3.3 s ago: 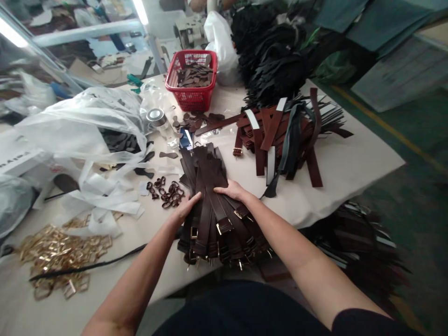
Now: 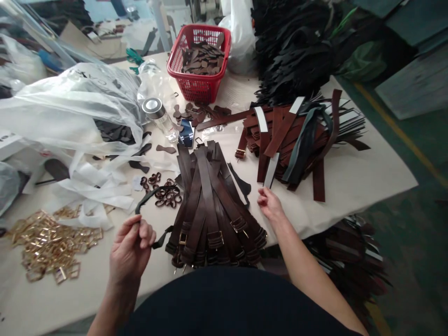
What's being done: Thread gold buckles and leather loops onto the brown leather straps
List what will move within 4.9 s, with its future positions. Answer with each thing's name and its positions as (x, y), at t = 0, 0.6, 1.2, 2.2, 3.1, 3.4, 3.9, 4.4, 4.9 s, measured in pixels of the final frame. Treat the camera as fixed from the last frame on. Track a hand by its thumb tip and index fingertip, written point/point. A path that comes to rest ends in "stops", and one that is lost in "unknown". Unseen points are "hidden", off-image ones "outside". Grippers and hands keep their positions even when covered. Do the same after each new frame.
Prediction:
black fabric tie strip: (165, 235) (165, 234) (164, 232) (215, 217) (227, 219) (221, 218) (208, 219) (204, 216) (205, 217)
left hand: (143, 227)/(140, 218) (96, 243)/(85, 237) (115, 208)/(105, 210) (246, 225)/(247, 234) (210, 219)/(212, 224) (199, 222)/(200, 229) (191, 224)/(192, 231) (177, 216)/(179, 225) (179, 213)/(185, 211)
right hand: (260, 184)/(260, 191) (251, 181)/(253, 187) (261, 193)/(269, 197) (253, 211)/(247, 220) (254, 200)/(256, 207) (249, 193)/(252, 202) (226, 199)/(233, 202) (226, 202)/(235, 203) (225, 206)/(231, 208)

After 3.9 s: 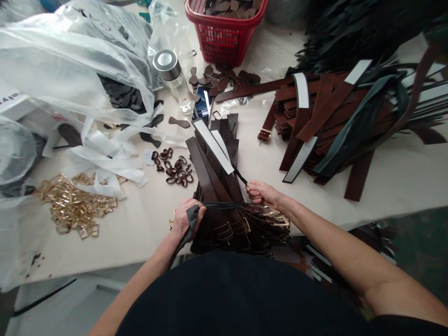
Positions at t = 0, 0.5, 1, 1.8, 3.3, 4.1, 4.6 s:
black fabric tie strip: (223, 205) (218, 202) (218, 202) (218, 206) (229, 195) stops
left hand: (203, 207)/(203, 215) (188, 196)/(190, 206) (191, 194)/(196, 192) (187, 212)/(193, 211) (185, 182)/(185, 183) (190, 191)/(185, 200) (182, 194)/(178, 191)
right hand: (244, 185)/(250, 189) (243, 189)/(252, 191) (240, 192)/(246, 195) (235, 193)/(232, 196) (245, 184)/(244, 184) (245, 186)/(244, 184) (249, 184)/(246, 184)

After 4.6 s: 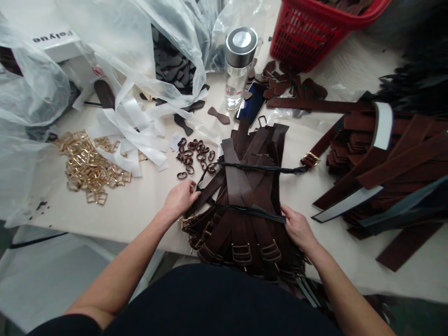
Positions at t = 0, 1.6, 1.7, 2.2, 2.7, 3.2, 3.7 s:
bundle of dark brown buckled straps: (246, 200) (264, 202) (254, 200) (254, 200) (259, 201) (249, 198) (247, 198)
black fabric tie strip: (249, 211) (273, 227) (254, 222) (269, 225) (270, 219) (250, 212) (244, 210)
right hand: (277, 210)/(271, 207) (274, 239)/(271, 219) (274, 244)/(274, 213) (289, 224)/(288, 230) (300, 200)/(301, 215) (285, 199)/(292, 212) (280, 197)/(287, 209)

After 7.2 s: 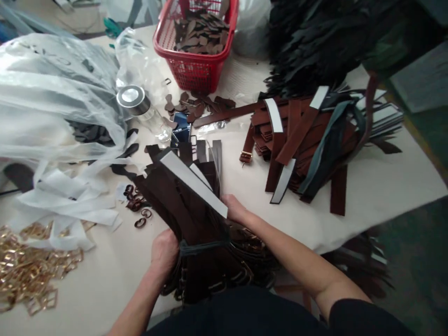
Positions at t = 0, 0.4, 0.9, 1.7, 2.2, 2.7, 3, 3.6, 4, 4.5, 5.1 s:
bundle of dark brown buckled straps: (199, 231) (194, 228) (194, 226) (187, 226) (180, 230) (179, 229) (190, 223) (188, 218) (189, 226) (167, 264) (167, 265)
black fabric tie strip: (203, 247) (187, 244) (196, 235) (190, 239) (161, 244) (182, 240) (192, 233) (194, 229) (192, 232) (162, 297) (152, 285)
left hand: (177, 235)/(180, 238) (173, 235)/(176, 239) (174, 229)/(179, 232) (154, 231)/(170, 241) (151, 232)/(166, 245) (157, 237)/(157, 246) (154, 224)/(151, 221) (152, 239)/(148, 235) (148, 249)/(146, 245) (176, 268)/(175, 262) (165, 277)/(173, 284)

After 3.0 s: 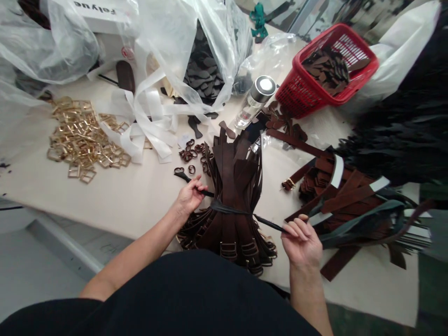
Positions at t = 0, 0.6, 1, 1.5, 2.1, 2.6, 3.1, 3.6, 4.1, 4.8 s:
bundle of dark brown buckled straps: (232, 201) (226, 196) (226, 202) (226, 216) (221, 215) (224, 211) (227, 215) (223, 214) (224, 202) (229, 207)
black fabric tie strip: (231, 209) (226, 207) (225, 207) (212, 235) (202, 222) (217, 219) (213, 225) (219, 216) (220, 210) (227, 209)
left hand: (199, 181)/(199, 177) (191, 190)/(189, 186) (188, 196)/(186, 192) (215, 224)/(215, 219) (216, 224)/(210, 233) (214, 222)/(222, 222) (219, 232)/(217, 231) (222, 221)/(220, 218) (206, 208)/(193, 215) (221, 192)/(220, 206)
right hand: (306, 220)/(307, 219) (302, 205)/(303, 210) (306, 210)/(305, 216) (227, 256)/(219, 260) (212, 218)/(205, 211) (235, 215)/(237, 221) (227, 229)/(222, 227) (222, 219)/(215, 220) (234, 215)/(240, 218) (250, 203)/(241, 219)

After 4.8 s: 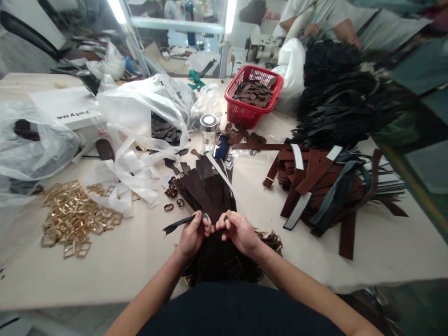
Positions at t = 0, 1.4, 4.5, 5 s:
reddish-brown strap with white patch: (259, 147) (259, 147) (270, 136) (308, 169)
left hand: (202, 212)/(207, 225) (215, 231)/(220, 231) unknown
right hand: (227, 211)/(227, 229) (221, 223)/(221, 229) (283, 123)/(280, 126) (314, 131)/(311, 132)

